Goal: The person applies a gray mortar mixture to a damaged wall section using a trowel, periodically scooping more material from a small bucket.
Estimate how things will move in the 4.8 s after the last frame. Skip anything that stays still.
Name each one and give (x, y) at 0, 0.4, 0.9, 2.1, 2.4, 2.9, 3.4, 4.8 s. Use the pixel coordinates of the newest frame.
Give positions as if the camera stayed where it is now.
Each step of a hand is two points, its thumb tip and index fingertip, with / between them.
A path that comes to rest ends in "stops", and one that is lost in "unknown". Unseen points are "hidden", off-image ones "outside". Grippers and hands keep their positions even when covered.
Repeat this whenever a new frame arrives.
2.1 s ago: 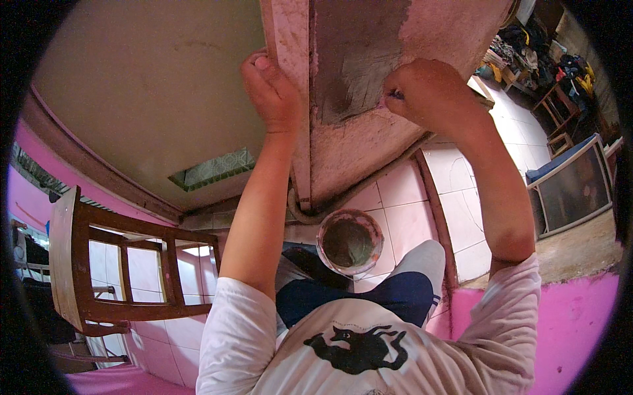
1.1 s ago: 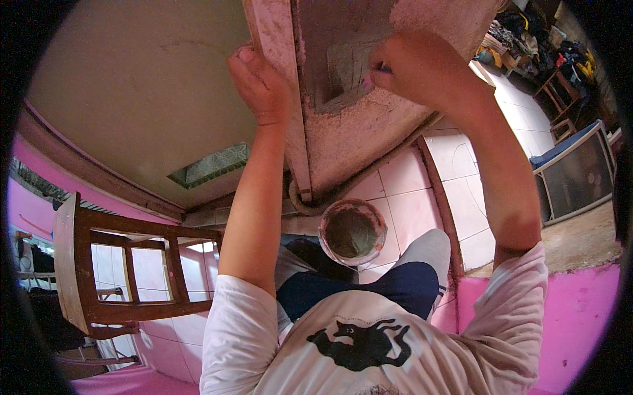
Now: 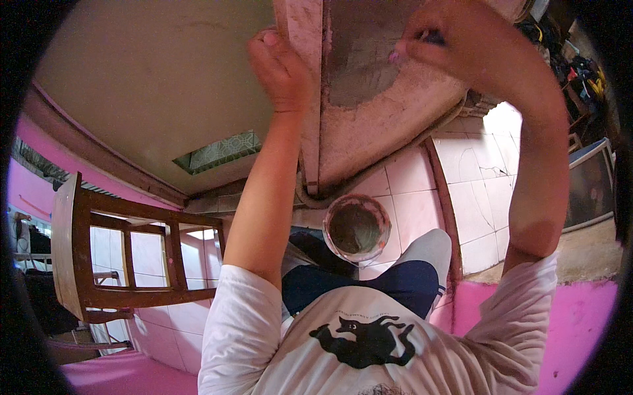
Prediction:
putty knife trowel with purple handle: (387, 60) (377, 66) (393, 79) (390, 88) (388, 97) (389, 105) (392, 89) (404, 55)
left hand: (275, 37)/(276, 36) (279, 36)/(281, 34) (281, 35)/(280, 32) (262, 43)/(273, 38) (265, 40)/(275, 35) (269, 39)/(276, 36) unknown
right hand: (406, 50)/(412, 46) (393, 54)/(403, 51) (412, 69)/(423, 72) (412, 84)/(410, 89) (408, 95)/(405, 98) (411, 105)/(409, 107) (415, 90)/(412, 93) (426, 54)/(425, 57)

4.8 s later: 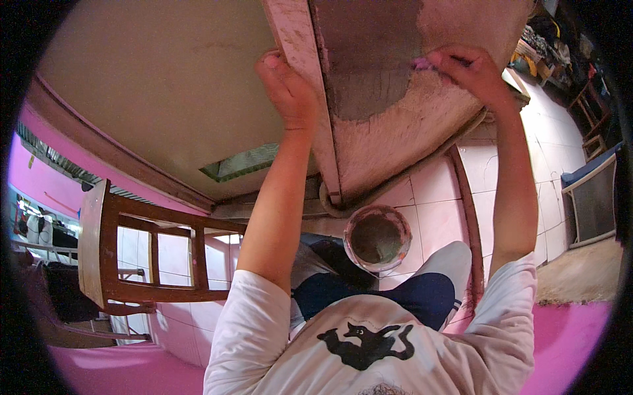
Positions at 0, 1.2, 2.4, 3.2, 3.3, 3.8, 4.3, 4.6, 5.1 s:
putty knife trowel with purple handle: (410, 64) (384, 240) (378, 236) (383, 239) (384, 240) (402, 235) (419, 130) (408, 89) (403, 67)
left hand: (273, 60)/(283, 54) (247, 46)/(244, 31) (270, 66)/(281, 58) (286, 56)/(286, 43) (279, 59)/(278, 46) (280, 53)/(280, 46) (280, 56)/(279, 49) (279, 55)/(279, 47) (285, 55)/(283, 47)
right hand: (432, 61)/(432, 65) (388, 228)/(385, 217) (382, 237)/(380, 228) (388, 240)/(388, 232) (391, 245)/(391, 235) (417, 242)/(416, 235) (445, 143)/(440, 131) (434, 102)/(428, 89) (426, 69)/(421, 70)

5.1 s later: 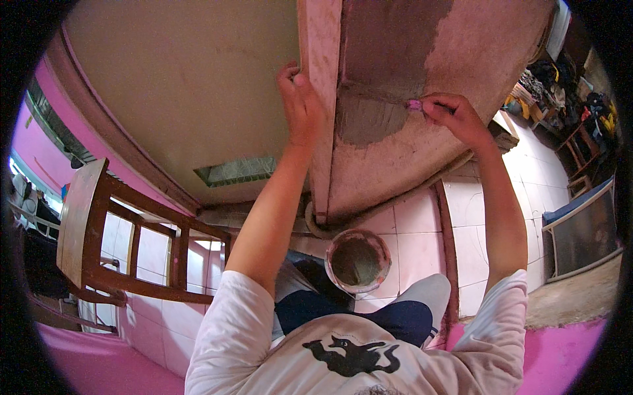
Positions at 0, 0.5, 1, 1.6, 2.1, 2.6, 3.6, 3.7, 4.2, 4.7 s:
putty knife trowel with purple handle: (404, 103) (397, 86) (418, 89) (425, 59) (415, 58) (411, 71) (363, 263) (361, 262) (356, 263) (363, 264)
left hand: (301, 76)/(299, 67) (295, 80)/(298, 71) (297, 80)/(294, 70) (297, 79)/(296, 70) (298, 79)/(298, 70) (298, 80)/(298, 72) (289, 67)/(288, 56) (285, 68)/(284, 56) (288, 66)/(284, 49) (286, 65)/(280, 44)
right hand: (424, 107)/(419, 107) (417, 84)/(415, 91) (441, 89)/(437, 95) (447, 59)/(442, 61) (437, 58)/(432, 59) (435, 70)/(429, 71) (366, 257)/(365, 249) (366, 258)/(365, 253) (359, 259)/(358, 253) (376, 270)/(373, 263)

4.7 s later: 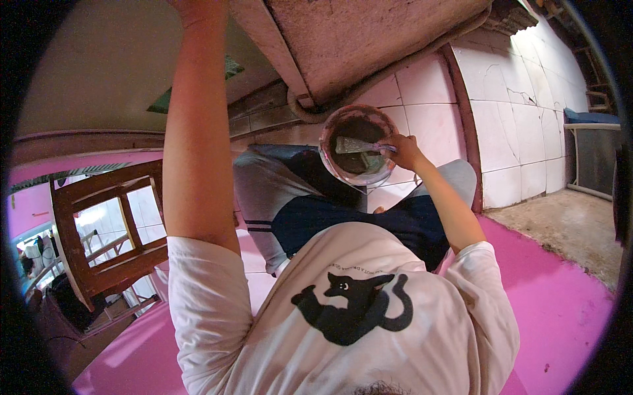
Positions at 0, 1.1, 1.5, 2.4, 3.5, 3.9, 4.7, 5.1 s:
putty knife trowel with purple handle: (368, 147) (404, 110) (394, 9) outside outside outside outside outside
right hand: (384, 153)/(380, 144) (424, 121)/(417, 109) (425, 22)/(417, 8) outside outside outside outside outside

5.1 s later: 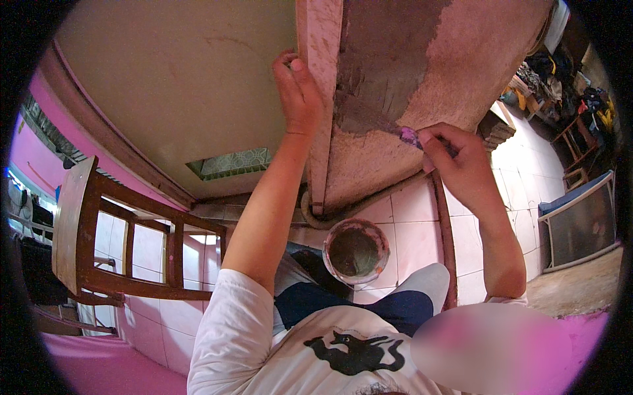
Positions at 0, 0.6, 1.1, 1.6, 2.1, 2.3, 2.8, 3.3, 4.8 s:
putty knife trowel with purple handle: (398, 130) (408, 103) (407, 111) (402, 117) (388, 142) (389, 137) (403, 100) (424, 62) (418, 13)
right hand: (425, 136)/(422, 140) (439, 113)/(431, 119) (434, 123)/(430, 127) (430, 130)/(425, 132) (411, 147)/(410, 149) (411, 138)/(411, 143) (431, 95)/(432, 101) (450, 58)/(451, 64) outside/(444, 3)

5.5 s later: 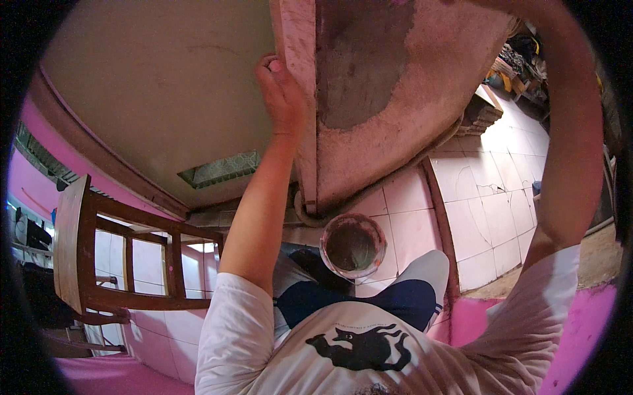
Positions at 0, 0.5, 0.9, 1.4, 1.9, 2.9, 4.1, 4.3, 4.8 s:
putty knife trowel with purple handle: (396, 2) (386, 60) (414, 42) (395, 32) (362, 75) (405, 23) (369, 98) (397, 42) (381, 103)
right hand: outside (409, 50)/(411, 46) (435, 21)/(440, 23) (419, 17)/(426, 21) (373, 62)/(378, 55) (430, 8)/(432, 11) (386, 85)/(389, 82) (415, 42)/(411, 35) (400, 93)/(398, 89)

